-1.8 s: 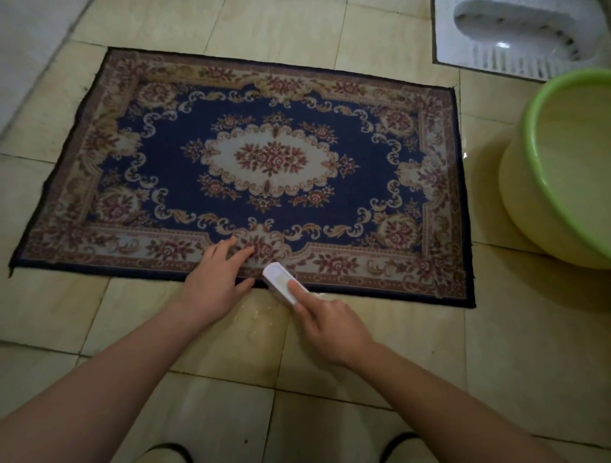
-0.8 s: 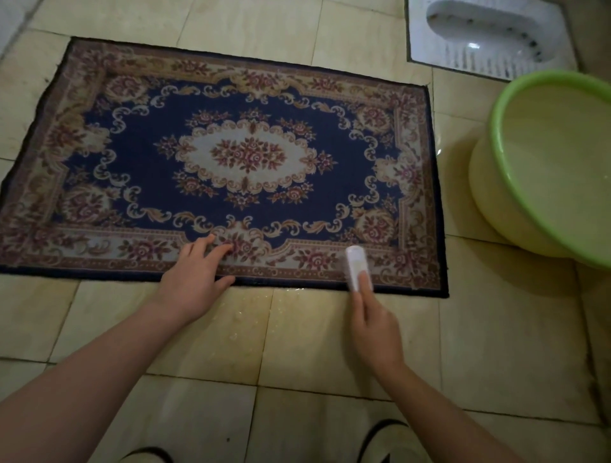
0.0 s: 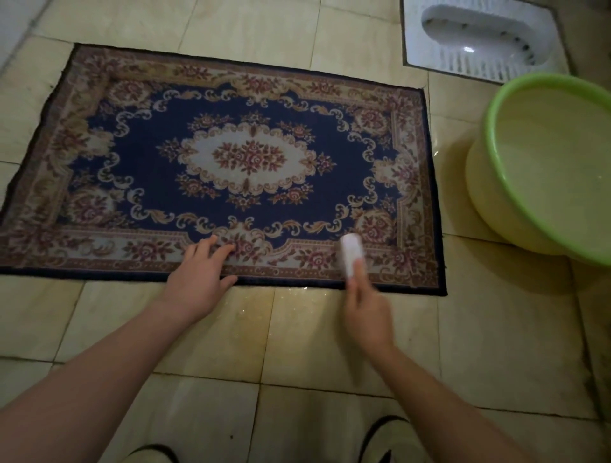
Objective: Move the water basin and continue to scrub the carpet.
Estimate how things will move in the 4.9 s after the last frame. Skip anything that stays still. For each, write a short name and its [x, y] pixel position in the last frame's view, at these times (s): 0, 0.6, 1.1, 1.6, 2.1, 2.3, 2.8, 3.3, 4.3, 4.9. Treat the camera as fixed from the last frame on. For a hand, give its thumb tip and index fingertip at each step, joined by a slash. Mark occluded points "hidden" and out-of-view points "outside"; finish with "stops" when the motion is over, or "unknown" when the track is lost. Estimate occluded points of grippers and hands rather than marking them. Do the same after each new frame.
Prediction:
white scrub brush: [352, 256] [280, 277] [280, 248] [286, 219] [287, 204] [172, 293] [160, 266] [193, 203] [94, 268] [87, 198]
left hand: [238, 270]/[231, 237] [237, 270]/[231, 236] [224, 271]/[206, 237] [154, 281]/[98, 267] [123, 280]/[107, 269] [113, 278]/[105, 270] [99, 281]/[104, 269] [83, 289]/[91, 267] [24, 280]/[19, 262] [2, 285]/[13, 265]
right hand: [354, 277]/[361, 254] [293, 291]/[288, 267] [292, 259]/[288, 237] [297, 229]/[298, 212] [285, 217]/[293, 202] [186, 309]/[182, 284] [177, 275]/[172, 254] [203, 210]/[207, 195] [114, 285]/[108, 258] [97, 202]/[104, 190]

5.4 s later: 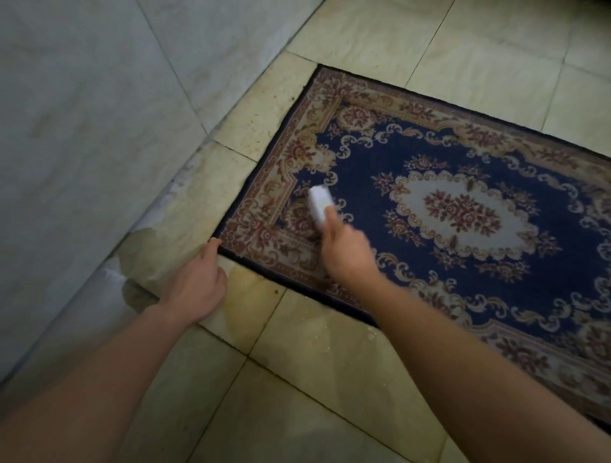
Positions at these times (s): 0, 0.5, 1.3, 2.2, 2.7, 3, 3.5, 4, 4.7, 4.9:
white scrub brush: [322, 207] [254, 259] [233, 249] [367, 241] [362, 296] [477, 270] [536, 304] [579, 351] outside [502, 361]
left hand: [219, 265]/[214, 235] [216, 268]/[211, 230] [194, 264]/[192, 223] [264, 275]/[273, 250] [273, 284]/[271, 251] [303, 294]/[303, 256] [331, 303]/[326, 271] [338, 301]/[324, 277] [347, 300]/[324, 280] [345, 299]/[323, 278]
right hand: [326, 228]/[326, 208] [268, 272]/[261, 253] [247, 265]/[239, 247] [373, 259]/[374, 237] [373, 319]/[372, 288] [486, 288]/[488, 269] [528, 321]/[537, 299] [574, 370]/[586, 348] outside [507, 388]/[515, 359]

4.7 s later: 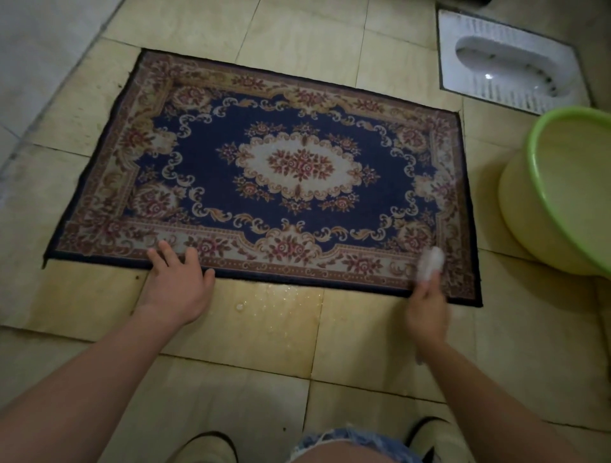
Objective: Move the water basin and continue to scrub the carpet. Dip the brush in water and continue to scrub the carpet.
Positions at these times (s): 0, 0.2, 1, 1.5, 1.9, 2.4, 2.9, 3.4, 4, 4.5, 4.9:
white scrub brush: [431, 267] [339, 271] [284, 243] [188, 257] [155, 245] [92, 260] [89, 205] [175, 214] [523, 170] [578, 212] [575, 219]
left hand: [209, 264]/[188, 253] [207, 263]/[186, 252] [183, 265]/[183, 247] [105, 246]/[76, 236] [81, 253]/[81, 240] [45, 263]/[56, 243] [29, 247]/[33, 236] [103, 224]/[111, 228] [458, 188]/[447, 184] [543, 221]/[567, 205] [548, 232]/[560, 217]
right hand: [425, 281]/[437, 263] [344, 289]/[349, 266] [289, 264]/[294, 237] [201, 278]/[197, 250] [167, 262]/[166, 238] [107, 260]/[101, 249] [100, 218]/[98, 201] [186, 214]/[182, 207] [530, 195]/[524, 166] [589, 229]/[575, 225] [592, 229]/[576, 234]

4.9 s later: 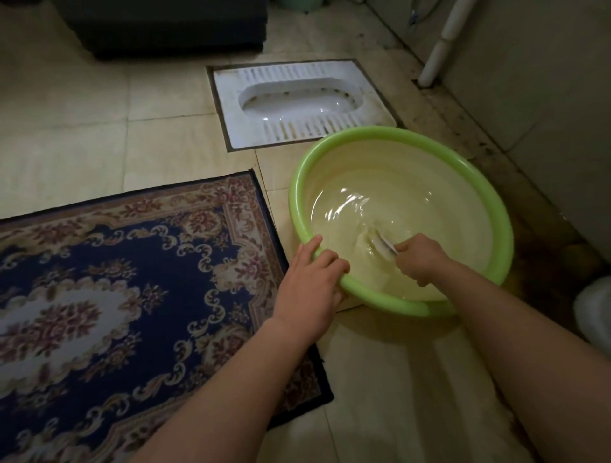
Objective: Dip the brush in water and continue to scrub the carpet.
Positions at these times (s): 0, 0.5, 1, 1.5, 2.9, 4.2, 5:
white scrub brush: [384, 245] [386, 241] [257, 403] [235, 396] outside outside outside
left hand: [346, 290]/[350, 266] [319, 312]/[349, 262] [119, 431]/[132, 383] outside outside outside outside
right hand: [399, 253]/[395, 258] [391, 261]/[389, 248] [266, 449]/[269, 395] [246, 425]/[252, 381] outside/[80, 451] outside outside

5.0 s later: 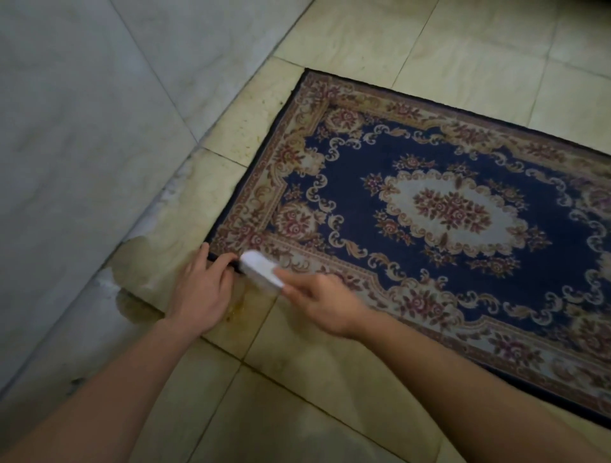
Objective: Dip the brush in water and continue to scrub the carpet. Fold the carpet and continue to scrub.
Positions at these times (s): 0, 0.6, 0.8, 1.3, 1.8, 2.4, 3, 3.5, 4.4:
white scrub brush: [264, 270] [301, 208] [246, 262] [244, 230] [285, 200] [299, 285] [349, 224] [263, 184] [330, 168]
left hand: [229, 267]/[233, 257] [209, 242]/[206, 236] [210, 238]/[205, 234] [209, 236]/[196, 219] [190, 228]/[191, 225] [210, 237]/[201, 229] [207, 243]/[200, 238] [240, 241]/[242, 241] [331, 112]/[320, 119]
right hand: [282, 282]/[272, 262] [307, 229]/[306, 210] [262, 267]/[253, 253] [260, 237]/[254, 221] [298, 212]/[295, 195] [320, 302]/[305, 279] [348, 254]/[350, 227] [242, 195]/[265, 212] [318, 204]/[325, 209]

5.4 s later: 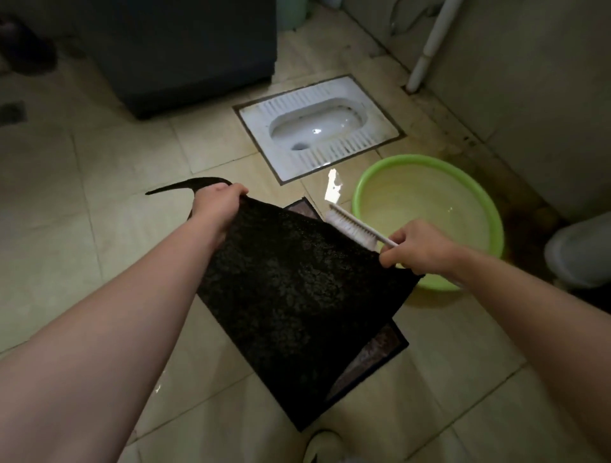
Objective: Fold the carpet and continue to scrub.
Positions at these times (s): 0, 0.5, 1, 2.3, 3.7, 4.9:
white scrub brush: [361, 229] [445, 176] [310, 310] [393, 283] [518, 419] outside
blue floral carpet: [301, 291] [337, 240] [298, 252] [301, 287] stops
green plastic basin: [428, 218] [428, 218] [428, 218] [428, 218] [475, 312] outside
left hand: [247, 186]/[246, 194] [315, 137]/[303, 144] [244, 242]/[234, 245] [319, 253]/[316, 250] [409, 318]/[414, 296] outside
right hand: [381, 264]/[387, 266] [448, 223]/[454, 224] [310, 346]/[322, 342] [381, 293]/[373, 309] [483, 408]/[480, 391] outside

